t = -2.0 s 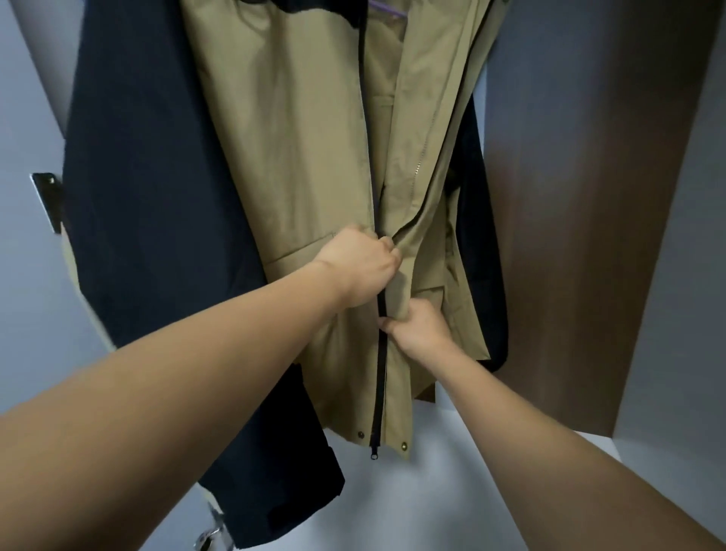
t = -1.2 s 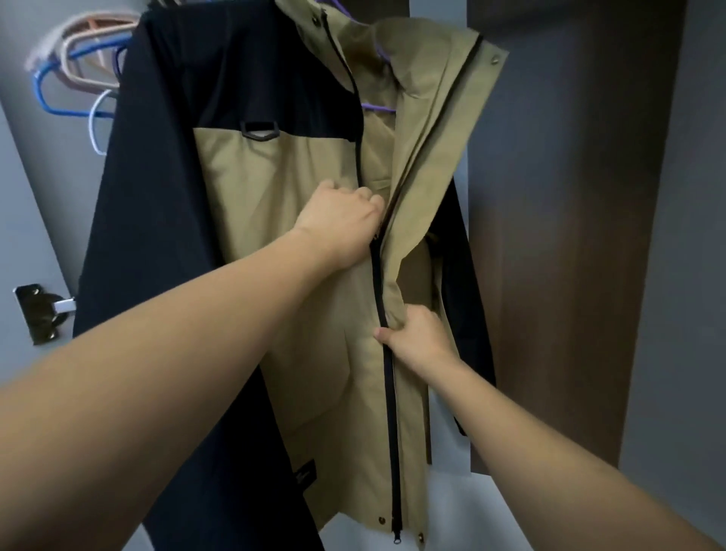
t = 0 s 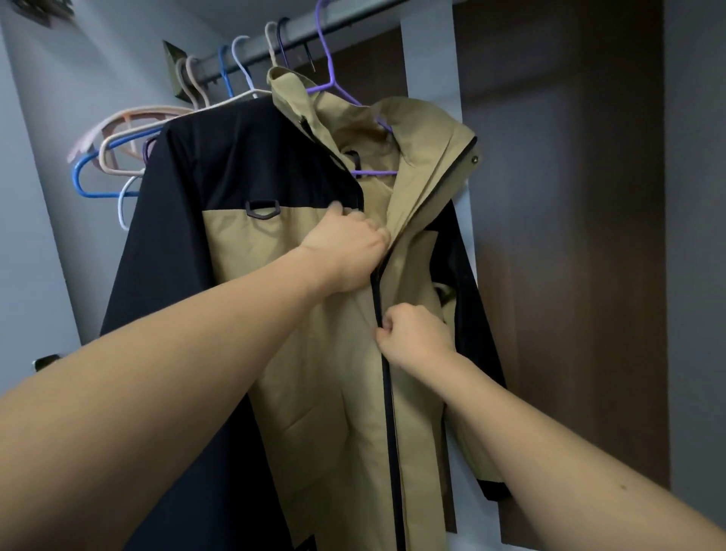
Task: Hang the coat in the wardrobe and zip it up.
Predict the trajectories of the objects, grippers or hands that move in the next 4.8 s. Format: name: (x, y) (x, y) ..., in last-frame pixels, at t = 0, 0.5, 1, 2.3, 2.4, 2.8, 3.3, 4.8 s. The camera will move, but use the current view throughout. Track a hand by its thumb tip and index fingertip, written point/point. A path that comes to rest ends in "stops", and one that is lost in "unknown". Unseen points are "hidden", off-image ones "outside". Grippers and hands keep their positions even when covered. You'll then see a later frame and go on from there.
tan and black jacket: (323, 329) (340, 292) (349, 279) (335, 268) (336, 265) (333, 264) (338, 254) (345, 261)
left hand: (367, 247)/(373, 236) (391, 168)/(398, 160) (386, 94)/(393, 79) (374, 102)/(359, 113) (359, 65)/(348, 67) (349, 80)/(349, 92) (357, 76)/(356, 92) (367, 85)/(363, 90)
right hand: (377, 324)/(390, 337) (382, 241)/(393, 249) (375, 164)/(401, 179) (403, 89)/(402, 80) (397, 87)/(395, 79) (388, 100)/(375, 92) (361, 98)/(376, 86) (381, 112)/(382, 82)

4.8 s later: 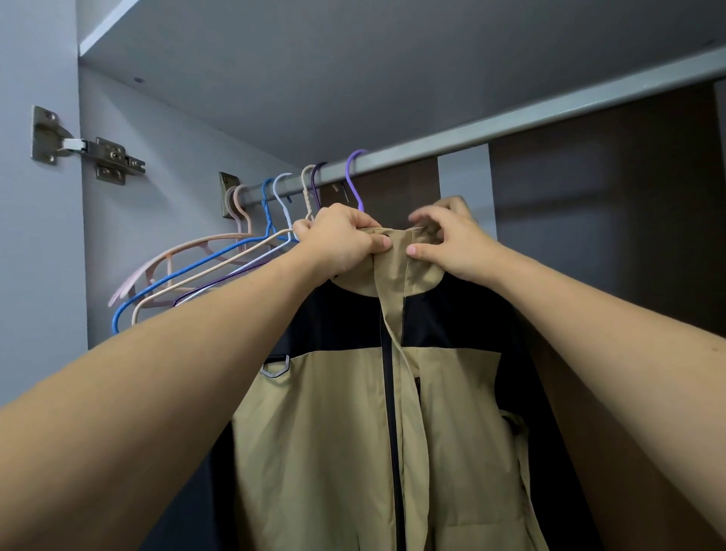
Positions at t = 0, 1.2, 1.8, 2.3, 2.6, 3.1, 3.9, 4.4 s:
tan and black jacket: (357, 403) outside outside outside outside outside outside (314, 539)
left hand: (390, 231)/(387, 234) outside outside outside outside outside outside outside
right hand: (405, 249)/(408, 219) outside outside outside outside outside outside outside

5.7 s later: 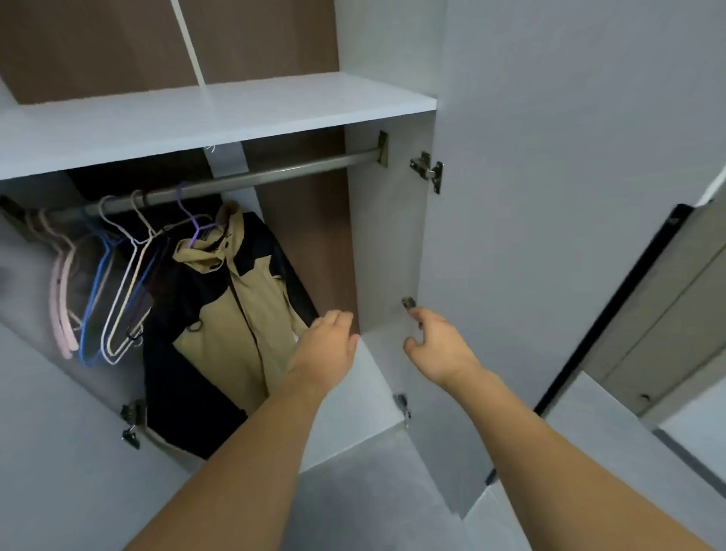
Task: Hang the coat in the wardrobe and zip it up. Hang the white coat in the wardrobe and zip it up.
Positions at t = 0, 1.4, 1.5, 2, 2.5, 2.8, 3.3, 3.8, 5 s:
left hand: (353, 330)/(348, 311) outside outside unknown
right hand: (409, 337)/(413, 307) outside outside unknown

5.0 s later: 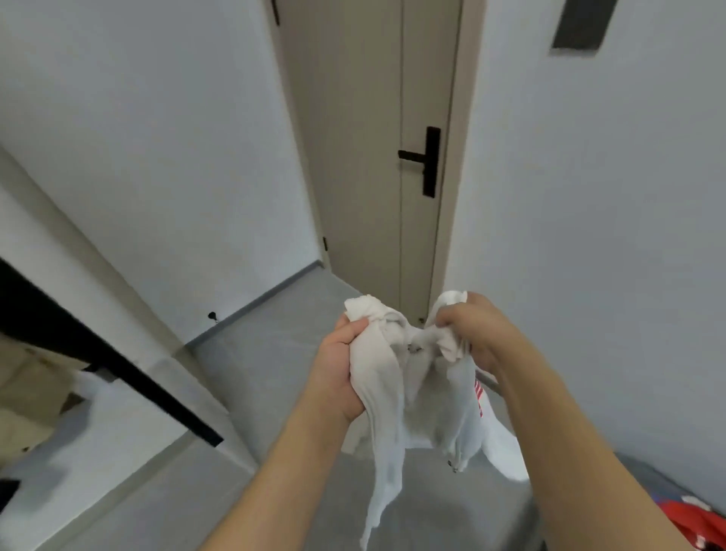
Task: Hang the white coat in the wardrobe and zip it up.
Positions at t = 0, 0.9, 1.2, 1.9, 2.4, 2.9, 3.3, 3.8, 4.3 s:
white hoodie with red stripes: (420, 386) outside outside outside outside outside outside outside outside
left hand: (377, 322)/(380, 302) outside outside outside outside outside outside outside outside
right hand: (443, 324)/(442, 317) outside outside outside outside outside outside outside outside

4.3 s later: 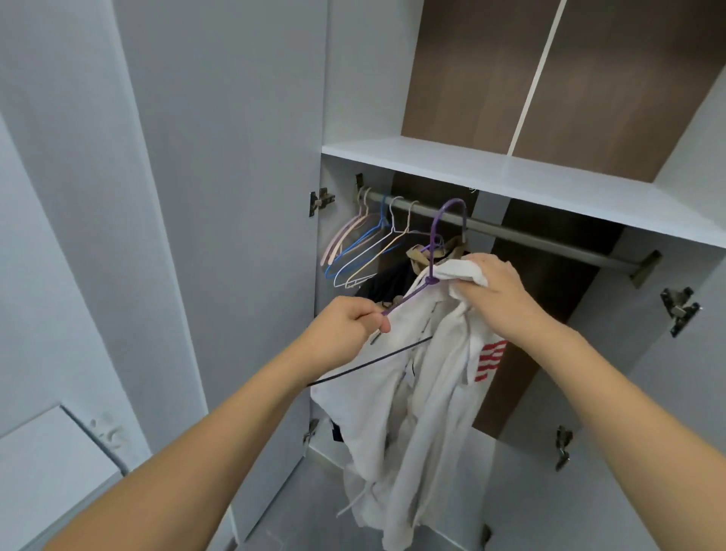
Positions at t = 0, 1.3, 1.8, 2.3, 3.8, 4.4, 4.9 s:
white hoodie with red stripes: (414, 392) (500, 403) (515, 400) (453, 396) (463, 338) (442, 327) (424, 346)
dark purple wire hanger: (414, 312) (470, 222) (520, 232) (482, 315) (485, 255) (468, 258) (468, 258)
left hand: (375, 314)/(389, 333) (437, 410)/(414, 415) (431, 353)/(432, 346) (395, 230)/(381, 237) (461, 263)/(451, 271) (445, 275)/(442, 278) (433, 338)/(437, 316)
right hand: (450, 276)/(444, 278) (531, 196)/(532, 208) (599, 211)/(595, 231) (525, 294)/(518, 295) (511, 266)/(507, 270) (472, 295)/(476, 291) (462, 352)/(460, 350)

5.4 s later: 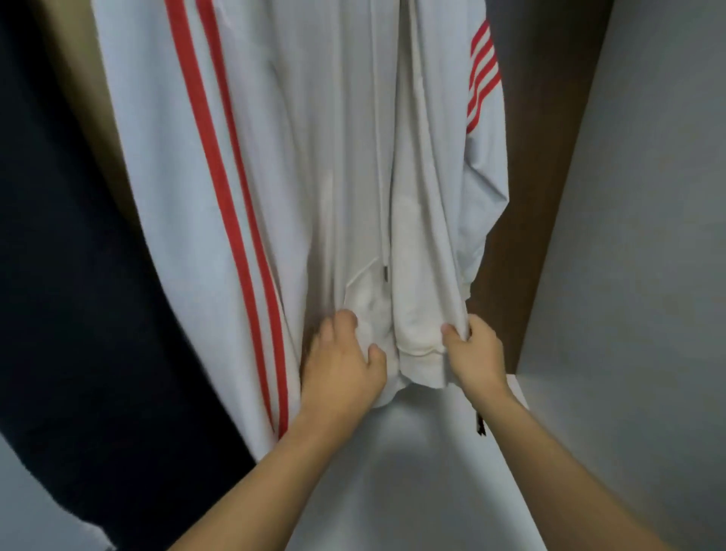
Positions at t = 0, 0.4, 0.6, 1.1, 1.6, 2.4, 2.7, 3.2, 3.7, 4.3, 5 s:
white hoodie with red stripes: (318, 193) (320, 273) (324, 278) (322, 279) (327, 291) (316, 271) (306, 277) (303, 287) (307, 288) (310, 290) (333, 272)
left hand: (371, 347)/(355, 325) (410, 395)/(409, 417) (425, 397)/(413, 404) (408, 402)/(421, 390) (407, 418)/(420, 421) (419, 377)/(413, 362) (419, 361)/(398, 331) (409, 358)/(394, 336) (431, 378)/(417, 351) (425, 386)/(425, 359) (457, 409)/(405, 407)
right hand: (448, 323)/(448, 330) (465, 356)/(488, 361) (512, 379)/(503, 386) (486, 397)/(488, 381) (459, 402)/(446, 401) (447, 401)/(427, 389) (454, 382)/(441, 376) (450, 386)/(443, 384) (444, 383)/(432, 377) (435, 383)/(426, 366) (441, 382)/(442, 389)

